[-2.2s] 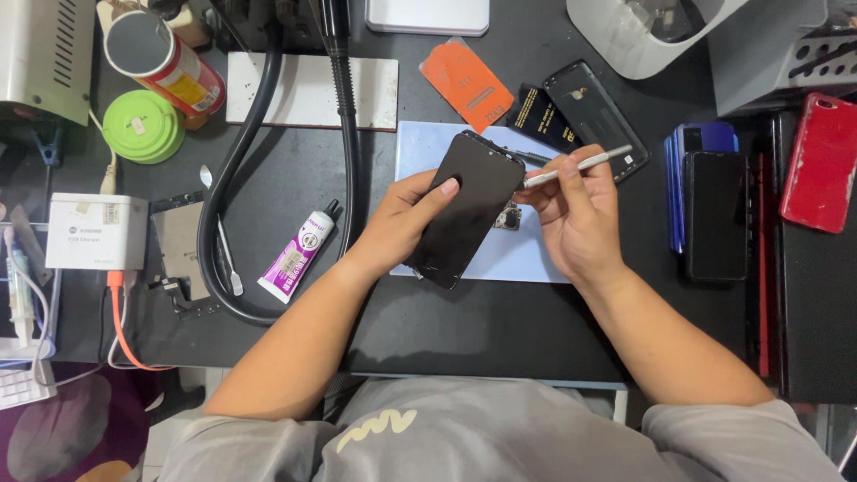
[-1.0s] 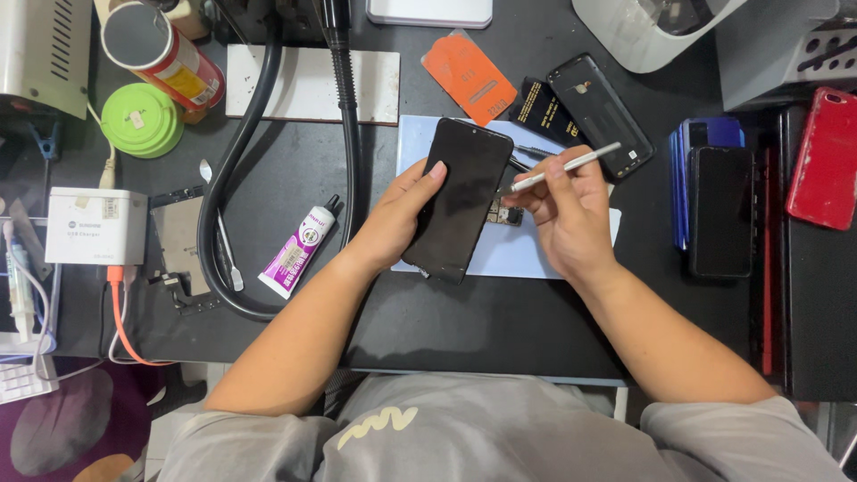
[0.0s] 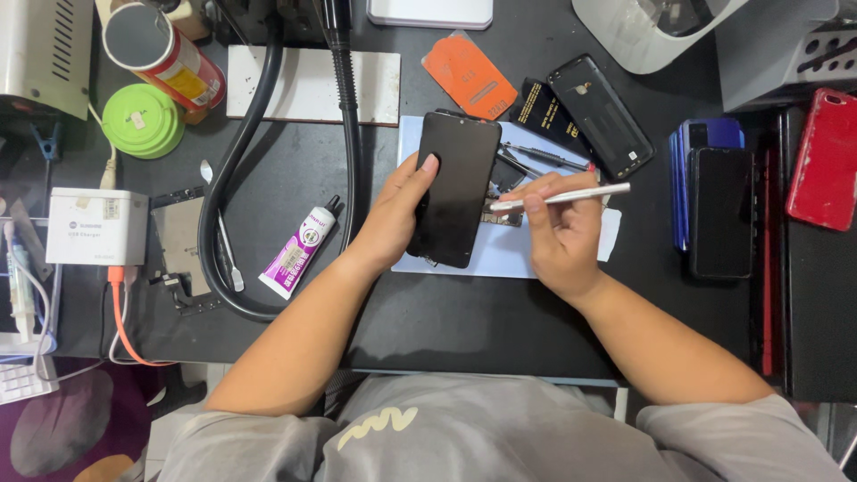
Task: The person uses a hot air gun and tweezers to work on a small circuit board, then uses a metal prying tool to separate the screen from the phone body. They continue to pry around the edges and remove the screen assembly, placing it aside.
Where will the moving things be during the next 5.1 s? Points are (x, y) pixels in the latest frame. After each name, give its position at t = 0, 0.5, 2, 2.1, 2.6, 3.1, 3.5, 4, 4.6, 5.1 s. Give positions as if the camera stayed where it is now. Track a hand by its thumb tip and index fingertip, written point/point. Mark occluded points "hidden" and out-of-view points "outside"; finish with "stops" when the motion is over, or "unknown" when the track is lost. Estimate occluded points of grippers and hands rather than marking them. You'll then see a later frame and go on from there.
phone screen assembly: (454, 190) (448, 190) (426, 169) (424, 168) (426, 170) (454, 191) (465, 198) (466, 223) (470, 200) (421, 198)
phone body frame: hidden hidden hidden hidden hidden hidden hidden (481, 208) (493, 200) (514, 200)
silver metal prying tool: (557, 197) (530, 188) (529, 135) (531, 141) (527, 150) (536, 150) stops
left hand: (430, 159)/(459, 154) (424, 156)/(452, 156) (399, 138)/(432, 138) (399, 137)/(431, 138) (401, 139)/(434, 132) (431, 157)/(461, 164) (448, 173)/(473, 181) (456, 188)/(483, 193) (489, 230)/(472, 156) (445, 213)/(429, 159)
right hand: (532, 195)/(545, 189) (519, 190)/(523, 185) (536, 141)/(534, 130) (529, 145)/(528, 136) (532, 148)/(530, 143) (489, 218)/(475, 187) (491, 224)/(484, 174) (492, 241)/(494, 167) (494, 231)/(522, 151) (518, 224)/(553, 150)

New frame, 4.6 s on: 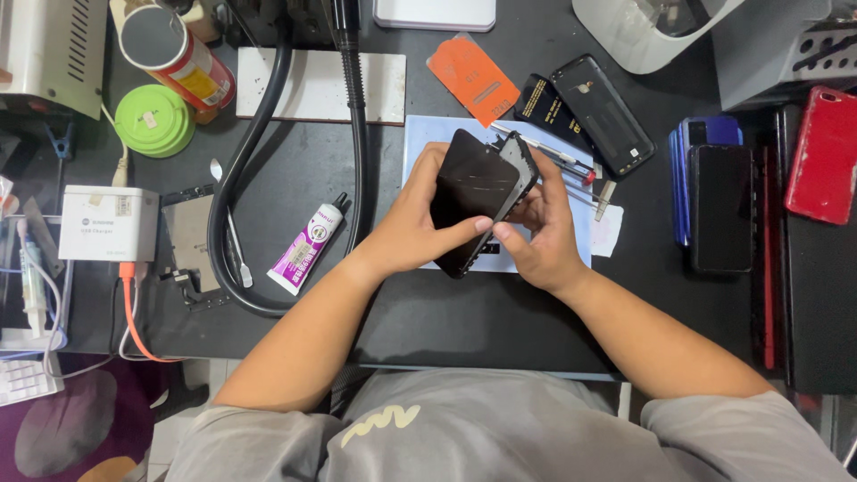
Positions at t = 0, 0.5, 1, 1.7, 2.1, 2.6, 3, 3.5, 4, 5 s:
phone screen assembly: (473, 198) (424, 197) (359, 161) (319, 160) (349, 147) (366, 134) (379, 135) (401, 140) (408, 146) (441, 169)
phone body frame: (495, 198) (517, 198) (531, 196) (550, 198) (570, 176) (485, 201) (465, 230) (464, 235) stops
left hand: (491, 228)/(474, 154) (447, 211)/(432, 158) (344, 167)/(389, 110) (290, 171)/(320, 83) (280, 136)/(350, 91) (375, 153)/(379, 80) (391, 157)/(400, 96) (407, 157)/(429, 109) (418, 166)/(435, 119) (440, 175)/(462, 141)
right hand: (496, 229)/(525, 149) (521, 222)/(555, 149) (532, 233)/(595, 153) (553, 237)/(616, 152) (611, 177)/(558, 135) (491, 219)/(488, 168) (475, 243)/(467, 192) (471, 245)/(464, 209) (477, 227)/(482, 194) (472, 225)/(472, 210)

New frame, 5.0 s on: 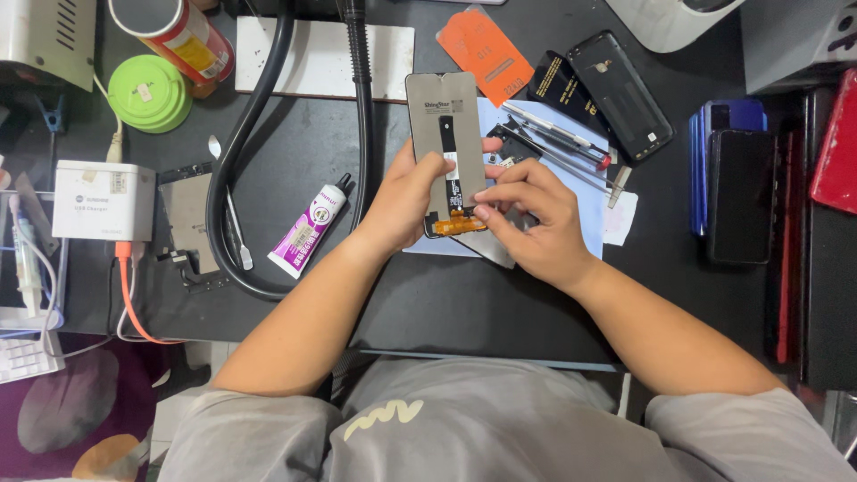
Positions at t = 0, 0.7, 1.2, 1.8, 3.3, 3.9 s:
left hand: (446, 159)/(470, 122) (451, 163)/(475, 128) (448, 165)/(475, 125) (451, 167)/(476, 126) (445, 161)/(466, 122) (464, 178)/(477, 135)
right hand: (479, 212)/(480, 197) (483, 213)/(483, 203) (478, 222)/(480, 209) (477, 219)/(483, 210) stops

